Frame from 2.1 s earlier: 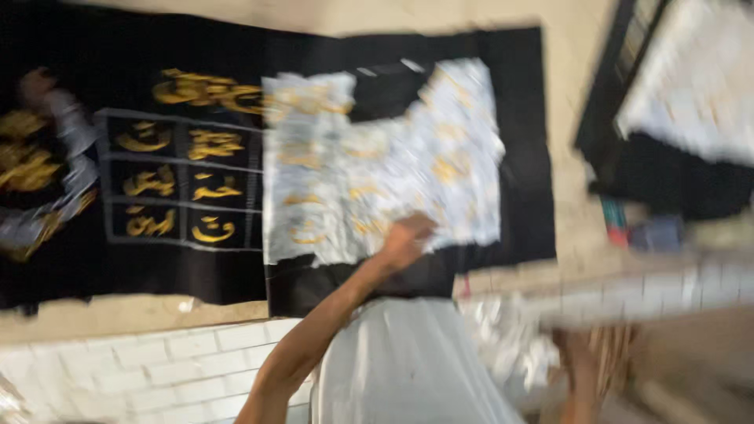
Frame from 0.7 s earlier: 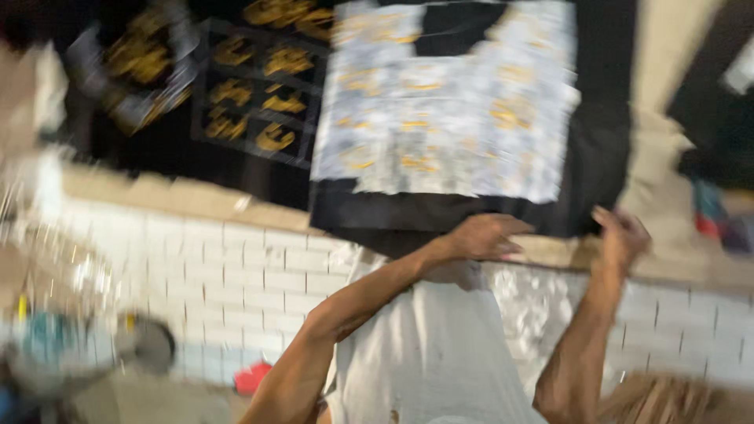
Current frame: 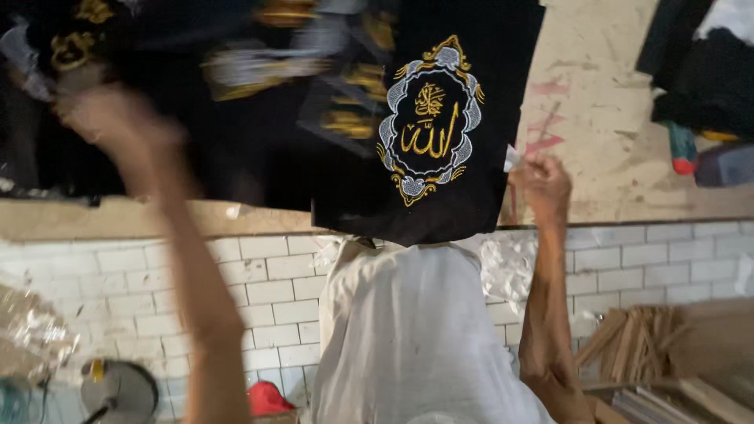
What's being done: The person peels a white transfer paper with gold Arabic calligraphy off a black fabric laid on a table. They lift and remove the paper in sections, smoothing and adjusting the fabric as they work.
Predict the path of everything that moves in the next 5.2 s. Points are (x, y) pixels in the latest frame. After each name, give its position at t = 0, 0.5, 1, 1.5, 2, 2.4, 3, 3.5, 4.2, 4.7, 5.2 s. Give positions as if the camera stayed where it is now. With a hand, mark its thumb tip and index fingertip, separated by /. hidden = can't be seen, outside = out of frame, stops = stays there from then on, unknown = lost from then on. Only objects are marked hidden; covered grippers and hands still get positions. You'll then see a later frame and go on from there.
black fabric panel with gold calligraphy: (318, 106) (286, 106) (284, 103) (264, 92) (252, 79) (268, 79) (273, 89) (283, 91) (271, 87) (284, 87) (284, 102)
black fabric panel with gold calligraphy: hidden hidden hidden hidden hidden (423, 102) (440, 140) (443, 140) (450, 105) (448, 102) hidden
left hand: (131, 67)/(90, 38) (170, 167)/(112, 152) (396, 243)/(402, 192) (290, 139)/(305, 142) (268, 104)/(290, 102) (298, 158)/(308, 145) (334, 132)/(308, 107) (339, 79)/(315, 69) (292, 109)/(287, 89) (401, 138)/(400, 121) (451, 227)/(460, 194)
right hand: (518, 166)/(527, 157) (485, 212)/(516, 207) (475, 191)/(481, 178) (361, 26)/(352, 7) (441, 148)/(442, 142) (427, 108)/(443, 84) (439, 154)/(458, 120) (454, 142)/(466, 132) (525, 148)/(530, 151) (487, 179)/(487, 165) (500, 176)/(497, 167)

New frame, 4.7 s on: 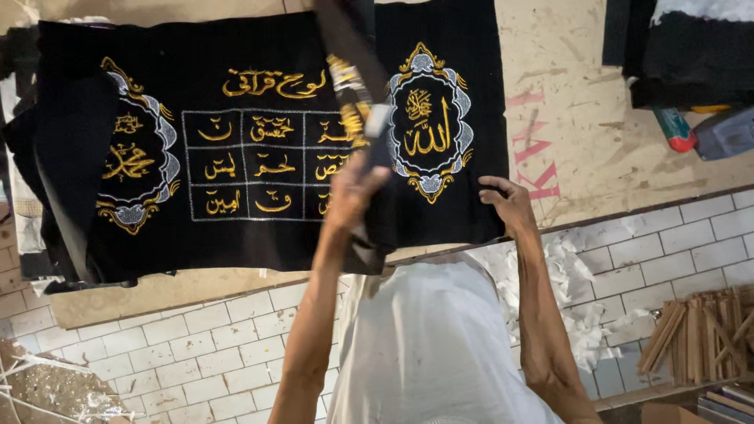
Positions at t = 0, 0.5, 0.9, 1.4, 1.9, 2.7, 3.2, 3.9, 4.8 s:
black fabric panel with gold calligraphy: (269, 153) (275, 164) (270, 168) (284, 162) (280, 163) (283, 166) (278, 165) (275, 154) (254, 154)
black fabric panel with gold calligraphy: (430, 130) hidden hidden hidden (471, 166) hidden hidden hidden hidden
left hand: (385, 176)/(382, 159) (454, 250)/(454, 216) (426, 233)/(410, 212) (487, 205)/(479, 189) (363, 169)/(359, 161) (442, 190)/(437, 185) (468, 273)/(473, 225) (330, 176)/(334, 174) (333, 165)/(336, 165)
right hand: (484, 195)/(482, 180) (496, 189)/(491, 181) (484, 212)/(485, 203) (487, 209)/(486, 203) (452, 224)/(466, 200) (498, 232)/(499, 235) (509, 217)/(522, 220) (396, 169)/(393, 156) (338, 174)/(343, 145)

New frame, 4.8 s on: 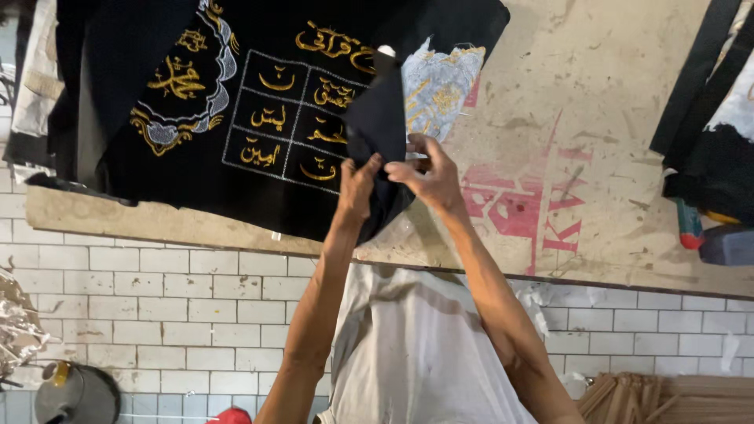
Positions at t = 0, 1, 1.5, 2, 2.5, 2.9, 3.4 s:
black fabric panel with gold calligraphy: (312, 118) (294, 117) (295, 109) (290, 113) (303, 118) (298, 121) (295, 117)
black fabric panel with gold calligraphy: hidden (391, 126) (387, 89) hidden hidden hidden hidden
black fabric panel with gold calligraphy: hidden (485, 156) (451, 111) (411, 96) (412, 124) (418, 124) (414, 114)
left hand: (379, 155)/(380, 155) (308, 142)/(316, 144) (332, 130)/(331, 142) (345, 138)/(337, 138) (339, 159)/(291, 132) (343, 175)/(328, 161) (327, 163)/(318, 145)
right hand: (395, 168)/(405, 141) (517, 253)/(510, 248) (406, 162)/(403, 143) (373, 143)/(376, 115) (557, 246)/(553, 230) (528, 257)/(546, 247) (346, 154)/(362, 142)

